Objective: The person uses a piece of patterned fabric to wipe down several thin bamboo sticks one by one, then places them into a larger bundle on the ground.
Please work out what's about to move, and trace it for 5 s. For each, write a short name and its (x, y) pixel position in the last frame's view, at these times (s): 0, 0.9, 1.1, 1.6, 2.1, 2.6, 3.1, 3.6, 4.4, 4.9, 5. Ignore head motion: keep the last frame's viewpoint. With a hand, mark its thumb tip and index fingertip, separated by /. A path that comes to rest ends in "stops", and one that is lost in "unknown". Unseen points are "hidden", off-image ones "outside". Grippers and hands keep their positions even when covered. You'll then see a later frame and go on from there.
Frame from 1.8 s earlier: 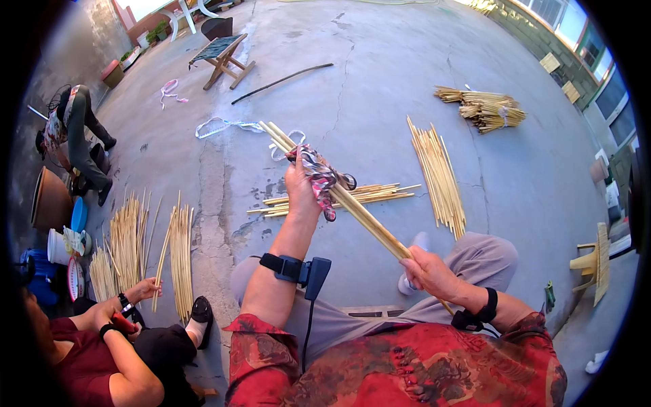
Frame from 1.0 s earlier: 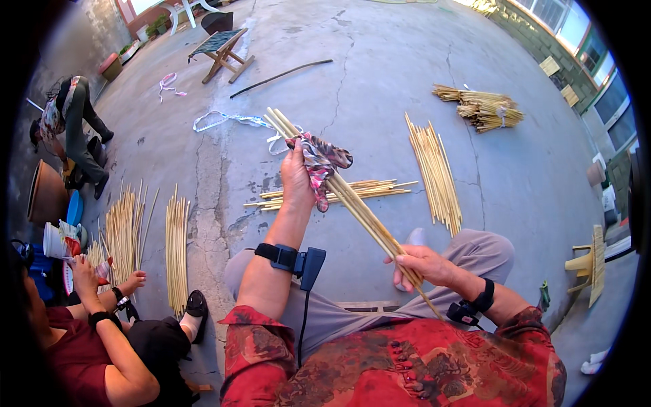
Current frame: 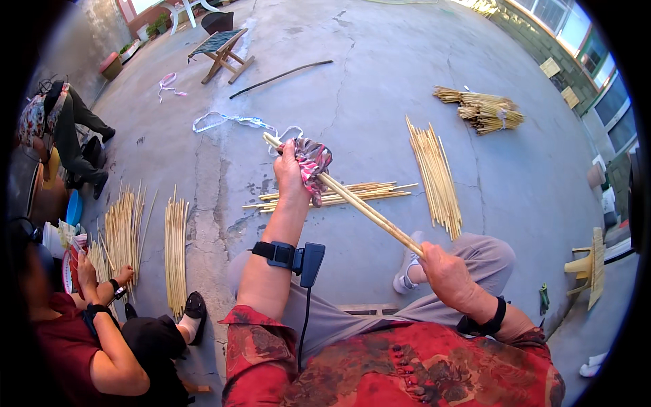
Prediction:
pink and black patterned cloth: (312, 165) (321, 173) (300, 164) (307, 161) (333, 183) (335, 173) (335, 176) (278, 164) (318, 162) (351, 153) (362, 165)
small bunch of bamboo sticks: (356, 201) (343, 198) (360, 222) (377, 169) (316, 152) (330, 142) (308, 142) (374, 224) (305, 132) (367, 125) (375, 154)
left hand: (287, 141)/(301, 147) (296, 144)/(309, 149) (272, 138)/(287, 143) (279, 139)/(303, 128) (318, 154)/(325, 155) (310, 154)/(335, 144) (321, 141)/(326, 143) (251, 130)/(257, 140) (301, 138)/(314, 127) (361, 159)/(355, 157) (362, 172)/(354, 167)
right hand: (421, 263)/(426, 254) (380, 245)/(376, 250) (412, 271)/(404, 277) (433, 240)/(415, 246) (344, 190)/(342, 198) (356, 178)/(351, 188) (350, 185)/(349, 198) (450, 276)/(445, 287) (347, 196)/(339, 207) (381, 203)/(379, 192) (410, 202)/(407, 179)

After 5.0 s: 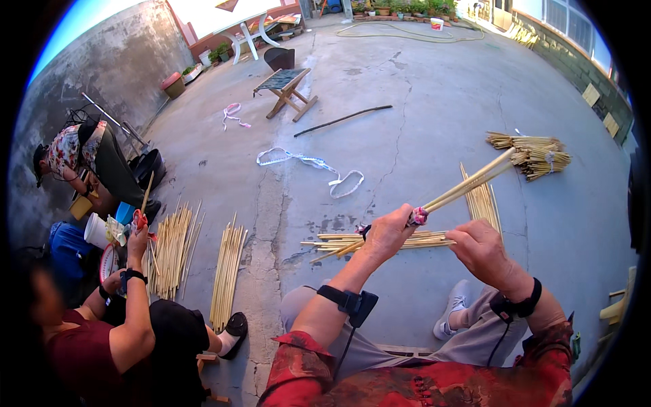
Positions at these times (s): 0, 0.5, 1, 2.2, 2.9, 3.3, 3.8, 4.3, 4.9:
pink and black patterned cloth: (415, 217) (425, 259) (361, 216) (371, 231) (375, 226) (380, 222) (382, 230) stops
small bunch of bamboo sticks: (427, 208) (442, 259) (559, 182) (381, 195) (384, 215) (406, 233) (457, 218) (366, 197) (380, 205)
left hand: (415, 224)/(408, 218) (418, 261)/(413, 255) (367, 209)/(361, 213) (374, 208)/(392, 206) (372, 206)/(386, 211) (368, 197)/(382, 200) (379, 201)/(386, 218) (381, 209)/(397, 211) (379, 209)/(401, 210)
right hand: (454, 253)/(453, 233) (495, 266)/(493, 261) (585, 246)/(582, 245) (409, 246)/(400, 254) (407, 264)/(400, 269) (441, 302)/(432, 303) (475, 289)/(468, 283) (405, 254)/(411, 235) (411, 259)/(406, 261)

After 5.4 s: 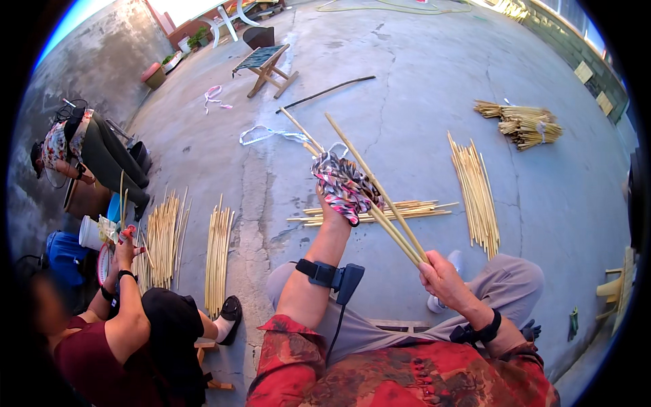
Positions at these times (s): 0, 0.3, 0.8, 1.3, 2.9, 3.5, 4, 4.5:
pink and black patterned cloth: (344, 186) (339, 187) (366, 206) (362, 201) (326, 225) (323, 223) (317, 229) (322, 231)
small bunch of bamboo sticks: (371, 203) (397, 223) (412, 198) (359, 193) (479, 193) (482, 196) (490, 195) (490, 200)
left hand: (323, 163)/(340, 164) (322, 160)/(340, 162) (354, 174)/(383, 178) (348, 176)/(361, 177) (344, 233)/(326, 198) (350, 233)/(327, 215) (334, 235)/(321, 212) (333, 234)/(323, 211)
right hand: (422, 266)/(420, 266) (459, 301)/(455, 301) (444, 258)/(433, 269) (412, 262)/(419, 245) (483, 230)/(484, 229) (484, 235)/(485, 234) (502, 235)/(502, 233) (503, 229)/(502, 226)

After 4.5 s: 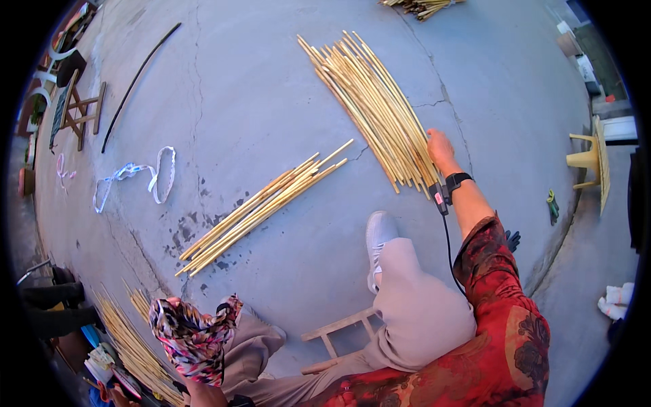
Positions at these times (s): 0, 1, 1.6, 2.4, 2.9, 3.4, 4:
pink and black patterned cloth: (193, 336) (171, 357) (173, 362) (172, 356) (175, 353) (167, 350) (199, 313)
pair of thin bamboo sticks: hidden hidden hidden hidden (261, 218) (257, 216) (147, 297)
left hand: (206, 324)/(178, 311) (206, 393)/(187, 386) (203, 396)/(187, 385) (194, 395)/(180, 377) (198, 385)/(182, 370) (193, 382)/(178, 366) (165, 305)/(181, 299)
right hand: (431, 138)/(428, 131) (277, 205)/(272, 197) (282, 199)/(280, 198) (281, 204)/(281, 203) (287, 209)/(284, 206) (271, 214)/(270, 209) (216, 332)/(227, 338)

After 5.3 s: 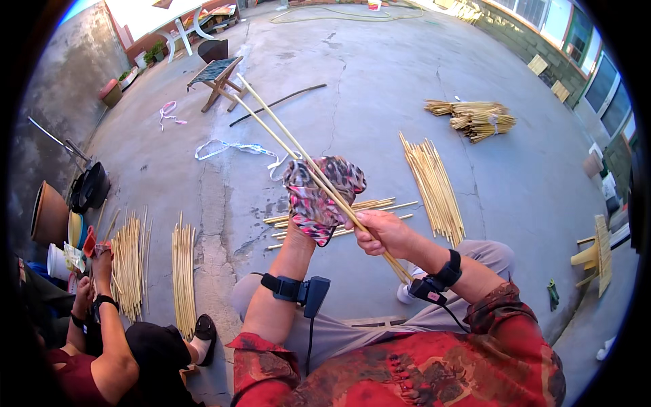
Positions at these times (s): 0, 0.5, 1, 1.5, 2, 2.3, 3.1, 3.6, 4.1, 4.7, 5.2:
pink and black patterned cloth: (321, 195) (325, 197) (339, 205) (283, 193) (282, 195) (326, 203) (306, 195) (283, 190) (315, 192) (393, 213) (388, 232)
pair of thin bamboo sticks: (320, 181) (305, 171) (330, 177) (332, 215) (377, 164) (316, 176) (308, 187) (414, 174) (305, 174) (404, 214) (367, 234)
left hand: (309, 169)/(328, 165) (306, 174)/(321, 176) (321, 180)/(343, 188) (260, 175)/(274, 169) (259, 175)/(278, 166) (309, 179)/(329, 177) (278, 181)/(293, 178) (261, 167)/(278, 155) (300, 168)/(319, 170) (390, 219)/(385, 216) (384, 225)/(377, 242)
right hand: (363, 215)/(354, 230) (366, 237)/(362, 227) (364, 221)/(354, 225) (429, 276)/(423, 275) (451, 258)/(446, 241) (369, 225)/(360, 205) (392, 250)/(389, 248) (465, 274)/(458, 278) (368, 251)/(361, 255) (440, 218)/(432, 206) (442, 234)/(443, 228)

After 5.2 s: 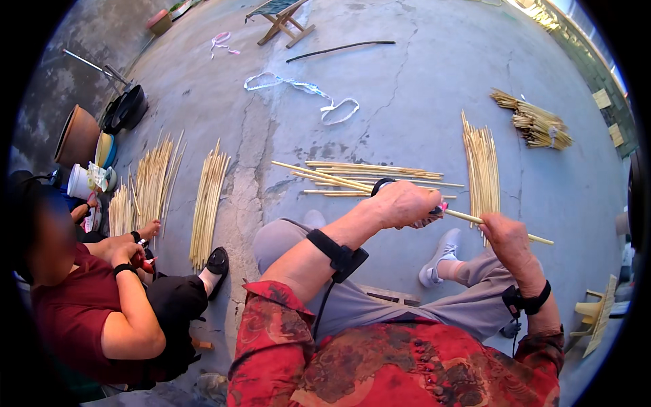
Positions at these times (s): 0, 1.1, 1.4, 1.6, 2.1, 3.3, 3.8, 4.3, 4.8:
pink and black patterned cloth: (437, 208) (382, 145) (336, 121) (352, 142) (369, 149) (375, 153) (370, 150) (321, 136) (305, 135)
pair of thin bamboo sticks: (415, 203) (407, 118) (398, 83) (378, 88) (360, 113) (383, 120) (364, 108) (387, 171) (418, 205)
left hand: (437, 199)/(423, 215) (352, 122)/(375, 118) (306, 115)/(337, 98) (341, 122)/(364, 109) (348, 125)/(367, 130) (361, 125)/(379, 124) (351, 122)/(371, 127) (299, 111)/(316, 110) (285, 108)/(299, 108)
right hand: (487, 228)/(490, 223) (436, 172)/(426, 171) (428, 156)/(419, 151) (415, 160)/(407, 155) (387, 166)/(388, 162) (423, 169)/(412, 146) (395, 175)/(397, 168) (475, 257)/(475, 250) (503, 293)/(504, 280)

